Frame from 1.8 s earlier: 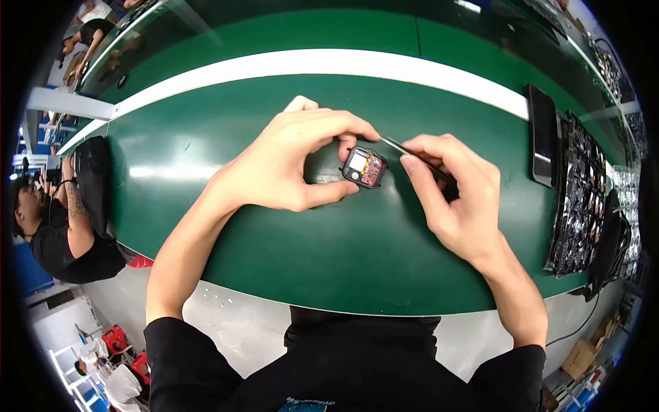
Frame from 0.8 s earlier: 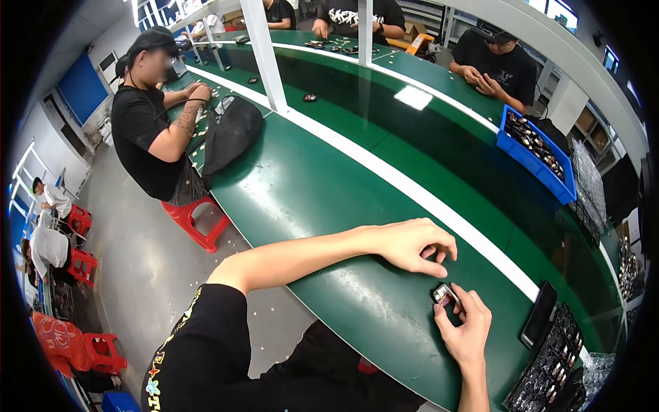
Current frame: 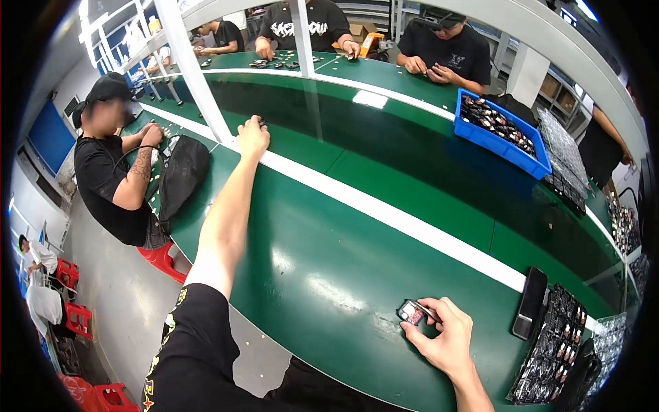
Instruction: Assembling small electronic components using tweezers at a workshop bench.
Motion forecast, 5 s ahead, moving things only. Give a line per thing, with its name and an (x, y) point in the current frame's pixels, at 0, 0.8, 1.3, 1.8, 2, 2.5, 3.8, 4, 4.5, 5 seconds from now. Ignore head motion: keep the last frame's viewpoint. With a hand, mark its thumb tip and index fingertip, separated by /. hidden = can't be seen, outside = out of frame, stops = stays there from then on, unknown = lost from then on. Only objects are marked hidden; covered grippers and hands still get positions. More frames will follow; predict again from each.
metal tweezers: (426, 312) (431, 314) (433, 312) (554, 400) (549, 401) (491, 324) (446, 306) (441, 312) (432, 317) (434, 317)
open black smartwatch case with red circuit board: (411, 312) (412, 319) (455, 329) (557, 392) (553, 391) (559, 395) hidden hidden hidden hidden
open black smartwatch case with red circuit board: (262, 123) (268, 124) (387, 185) (455, 312) (451, 312) (460, 314) (417, 297) (418, 301) stops
left hand: (265, 127)/(258, 118) (272, 126)/(262, 118) (353, 177)/(363, 155) (383, 280)/(412, 259) (380, 280)/(406, 259) (393, 294)/(427, 268) (383, 312)/(408, 289) (388, 319)/(410, 292) stops
right hand: (406, 326)/(421, 305) (410, 328)/(424, 310) (421, 325)/(438, 305) (547, 391)/(555, 392) (545, 392)/(553, 391) (489, 325)/(484, 317) (438, 305)/(440, 296) (436, 313)/(435, 304) stops

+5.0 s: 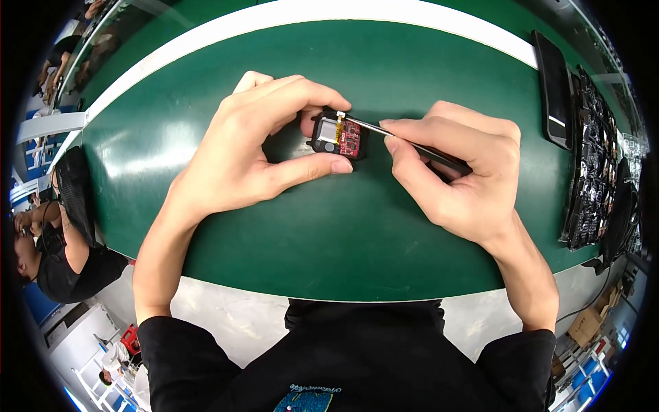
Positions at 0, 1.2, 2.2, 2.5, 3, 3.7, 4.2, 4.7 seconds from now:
metal tweezers: (406, 142) (401, 145) (401, 152) (395, 154) (395, 155) (396, 120) (402, 149) (445, 134)
open black smartwatch case with red circuit board: (338, 136) (334, 143) (333, 146) (330, 146) (328, 145) (340, 137) (374, 151) (426, 125)
left hand: (331, 176)/(343, 110) (324, 184)/(337, 122) (326, 179)/(334, 130) (323, 181)/(330, 130) (324, 180)/(329, 128) (333, 176)/(348, 114) (334, 180)/(374, 113) (194, 29)/(189, 18)
right hand: (399, 140)/(388, 124) (397, 150)/(385, 135) (397, 151)/(389, 145) (390, 155)/(376, 140) (393, 158)/(385, 150) (385, 135)/(384, 110) (374, 173)/(379, 128) (421, 160)/(450, 107)

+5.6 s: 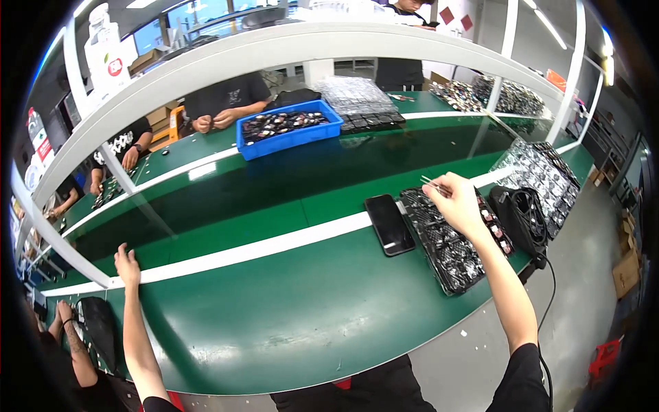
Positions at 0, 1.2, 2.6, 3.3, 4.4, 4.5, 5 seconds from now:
metal tweezers: (437, 186) (321, 268) (313, 295) stops
open black smartwatch case with red circuit board: (129, 259) (129, 259) (298, 311) (295, 303) (290, 306) stops
left hand: (129, 250)/(124, 242) (288, 309)/(274, 265) (287, 318)/(290, 291) (288, 312)/(287, 290) (284, 318)/(288, 296) stops
right hand: (425, 189)/(431, 189) (319, 273)/(312, 264) (312, 296)/(311, 296) (312, 295)/(303, 288) (313, 298)/(310, 296) stops

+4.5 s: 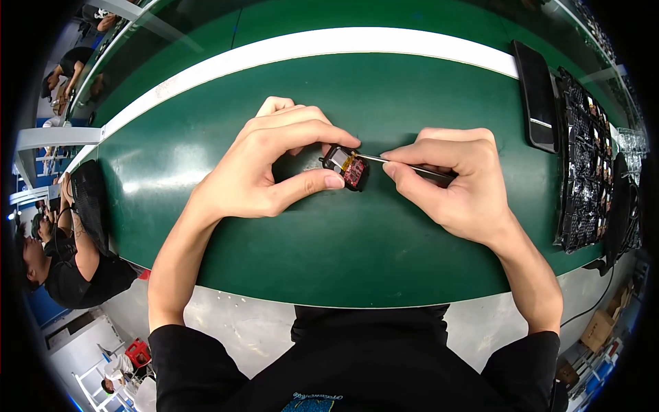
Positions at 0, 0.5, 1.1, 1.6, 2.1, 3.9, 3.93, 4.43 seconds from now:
metal tweezers: (404, 166) (400, 166) (404, 171) (402, 145) (372, 165) (403, 115) (403, 113) (409, 120)
open black smartwatch case with red circuit board: (346, 167) (346, 168) (348, 167) (348, 163) (369, 177) hidden hidden hidden
left hand: (333, 191)/(350, 147) (336, 191)/(343, 153) (334, 194)/(343, 151) (335, 195)/(355, 139) (318, 195)/(344, 135) unknown
right hand: (399, 167)/(394, 164) (397, 169)/(391, 163) (401, 174)/(393, 168) (389, 159)/(386, 135) (359, 196)/(371, 154) (389, 118)/(392, 110) stops

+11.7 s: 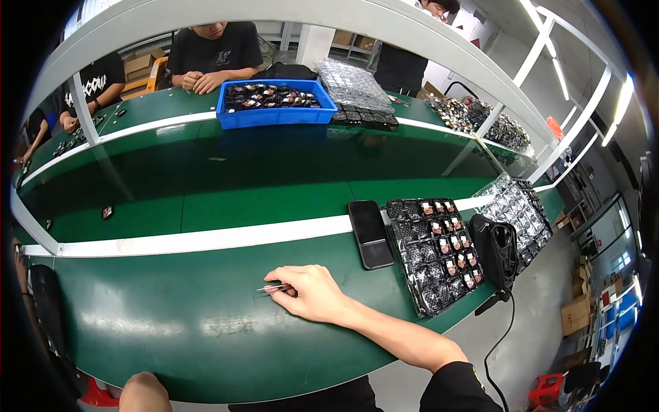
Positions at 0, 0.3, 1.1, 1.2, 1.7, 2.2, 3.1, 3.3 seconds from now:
metal tweezers: (276, 287) (278, 287) (283, 285) (280, 284) (273, 282) (274, 284) (287, 269) (289, 270)
open black smartwatch case with red circuit board: (107, 212) (107, 212) (124, 204) (123, 208) (133, 223) (217, 280) (235, 283) (251, 296)
right hand: (271, 291)/(269, 279) (272, 291)/(269, 279) (278, 290)/(275, 280) (273, 289)/(271, 279) (267, 288)/(266, 277) (269, 289)/(269, 279) (280, 274)/(279, 266) (281, 274)/(275, 265)

